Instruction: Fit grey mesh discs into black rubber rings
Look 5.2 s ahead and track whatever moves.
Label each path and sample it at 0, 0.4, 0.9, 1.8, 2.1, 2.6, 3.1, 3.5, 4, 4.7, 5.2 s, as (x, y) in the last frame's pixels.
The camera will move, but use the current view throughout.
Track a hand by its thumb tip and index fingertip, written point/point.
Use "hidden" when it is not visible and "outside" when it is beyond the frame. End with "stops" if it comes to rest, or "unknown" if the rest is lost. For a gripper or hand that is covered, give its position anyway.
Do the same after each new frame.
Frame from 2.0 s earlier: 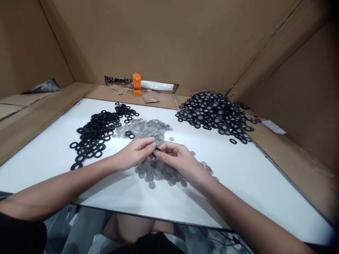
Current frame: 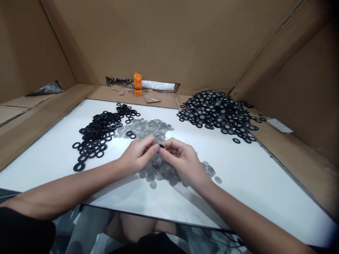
left hand: (159, 146)/(153, 152) (161, 142)/(151, 153) (160, 148)/(151, 153) (160, 145)/(149, 154) (161, 144)/(150, 154) (157, 145)/(148, 154) (161, 146)/(154, 154) (163, 151)/(155, 154) (164, 148)/(156, 149) (164, 148)/(154, 149) (167, 149)/(158, 145)
right hand: (157, 148)/(158, 150) (156, 149)/(157, 152) (157, 148)/(161, 152) (155, 149)/(156, 152) (156, 151)/(156, 153) (156, 148)/(157, 151) (162, 143)/(160, 141) (161, 143)/(161, 139) (160, 143)/(163, 151) (159, 148)/(162, 148) (167, 145)/(166, 147)

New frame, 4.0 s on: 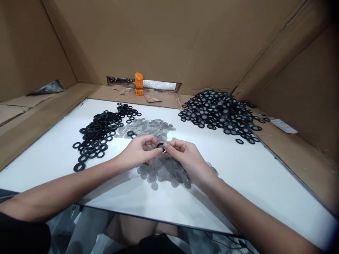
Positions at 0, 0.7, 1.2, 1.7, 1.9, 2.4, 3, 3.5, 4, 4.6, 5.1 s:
left hand: (165, 148)/(157, 149) (165, 149)/(155, 149) (168, 150)/(160, 145) (162, 140)/(153, 145) (163, 141)/(153, 148) (165, 145)/(156, 157) (161, 148)/(152, 159) (161, 145)/(154, 154) (160, 145)/(154, 153) (164, 149)/(153, 155) (162, 141)/(151, 150)
right hand: (162, 143)/(164, 151) (160, 149)/(164, 149) (168, 146)/(168, 147) (174, 135)/(165, 138) (162, 146)/(162, 146) (159, 151)/(164, 155) (159, 151)/(167, 156) (160, 147)/(162, 150) (159, 149)/(160, 152) (158, 151)/(161, 155) (162, 145)/(158, 148)

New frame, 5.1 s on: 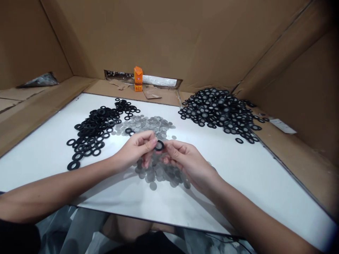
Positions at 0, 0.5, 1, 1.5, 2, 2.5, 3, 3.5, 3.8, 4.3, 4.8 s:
black rubber ring with grey mesh disc: (159, 145) (162, 149) (161, 147) (162, 144) (162, 142) (164, 148) (163, 146) (160, 149) (161, 152) (164, 143) (163, 148)
left hand: (163, 140)/(151, 148) (162, 141)/(155, 155) (158, 135)/(155, 149) (160, 138)/(161, 154) (162, 144)/(157, 148) (168, 150)/(156, 154) (165, 145)/(153, 153) (165, 153)/(156, 159) (164, 146)/(154, 152) (169, 144)/(156, 151) (163, 141)/(154, 152)
right hand: (163, 144)/(159, 147) (164, 143)/(165, 153) (165, 142)/(165, 151) (167, 143)/(166, 145) (167, 141)/(162, 139) (162, 144)/(168, 153) (165, 142)/(166, 152) (162, 147)/(163, 152) (164, 148)/(165, 152) (164, 142)/(166, 145) (161, 146)/(165, 151)

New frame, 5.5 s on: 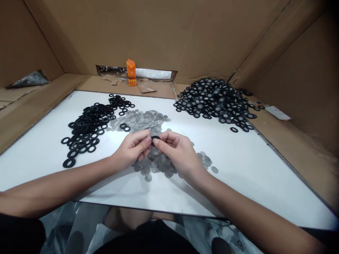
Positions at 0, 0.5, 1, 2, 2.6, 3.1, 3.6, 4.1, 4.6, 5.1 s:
left hand: (154, 137)/(145, 149) (155, 134)/(148, 143) (153, 134)/(145, 143) (152, 139)/(154, 142) (151, 139)/(145, 145) (146, 142)/(140, 145) (145, 143)/(141, 145) (147, 141)/(142, 148) (148, 142)/(144, 149) (152, 137)/(147, 147)

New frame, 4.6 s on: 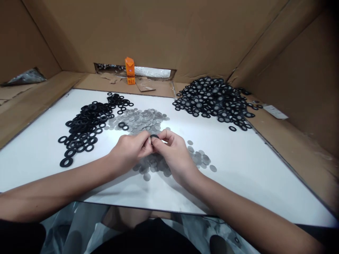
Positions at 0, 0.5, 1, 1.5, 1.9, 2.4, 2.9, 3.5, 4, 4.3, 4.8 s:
left hand: (147, 141)/(142, 148) (150, 136)/(145, 146) (151, 136)/(142, 145) (153, 136)/(144, 144) (152, 133)/(146, 143) (157, 141)/(148, 147) (159, 145)/(150, 150) (154, 135)/(147, 146) (155, 137)/(149, 146) (156, 136)/(154, 143) (153, 136)/(153, 140)
right hand: (150, 138)/(157, 142) (152, 135)/(157, 139) (155, 132)/(155, 135) (154, 133)/(152, 134) (155, 132)/(151, 129) (159, 139)/(148, 135) (164, 140)/(150, 140) (154, 142)/(150, 132) (157, 142)/(152, 136) (159, 140)/(153, 136) (158, 139)/(153, 136)

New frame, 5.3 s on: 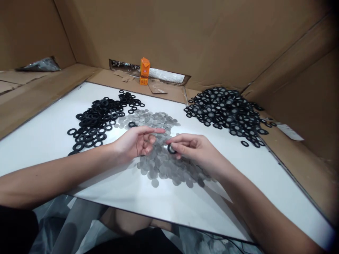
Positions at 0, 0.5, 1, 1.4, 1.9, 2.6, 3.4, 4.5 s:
black rubber ring: (132, 124) (132, 124) (132, 124) (130, 123) (154, 139) (166, 151) (168, 147) (173, 148)
grey mesh disc: hidden hidden hidden (173, 141) (165, 144) (166, 150) (168, 147) (171, 148)
left hand: (154, 130)/(165, 130) (147, 122)/(155, 120) (123, 108)/(122, 108) (133, 123)/(130, 121) (154, 136)/(146, 140) (168, 157)/(156, 158) (171, 151)/(158, 154) (173, 149)/(157, 155)
right hand: (171, 143)/(167, 142) (186, 128)/(183, 124) (169, 146)/(170, 146) (171, 142)/(173, 145) (167, 143)/(166, 143) (164, 151)/(168, 149) (167, 146)/(174, 151) (169, 142)/(179, 148)

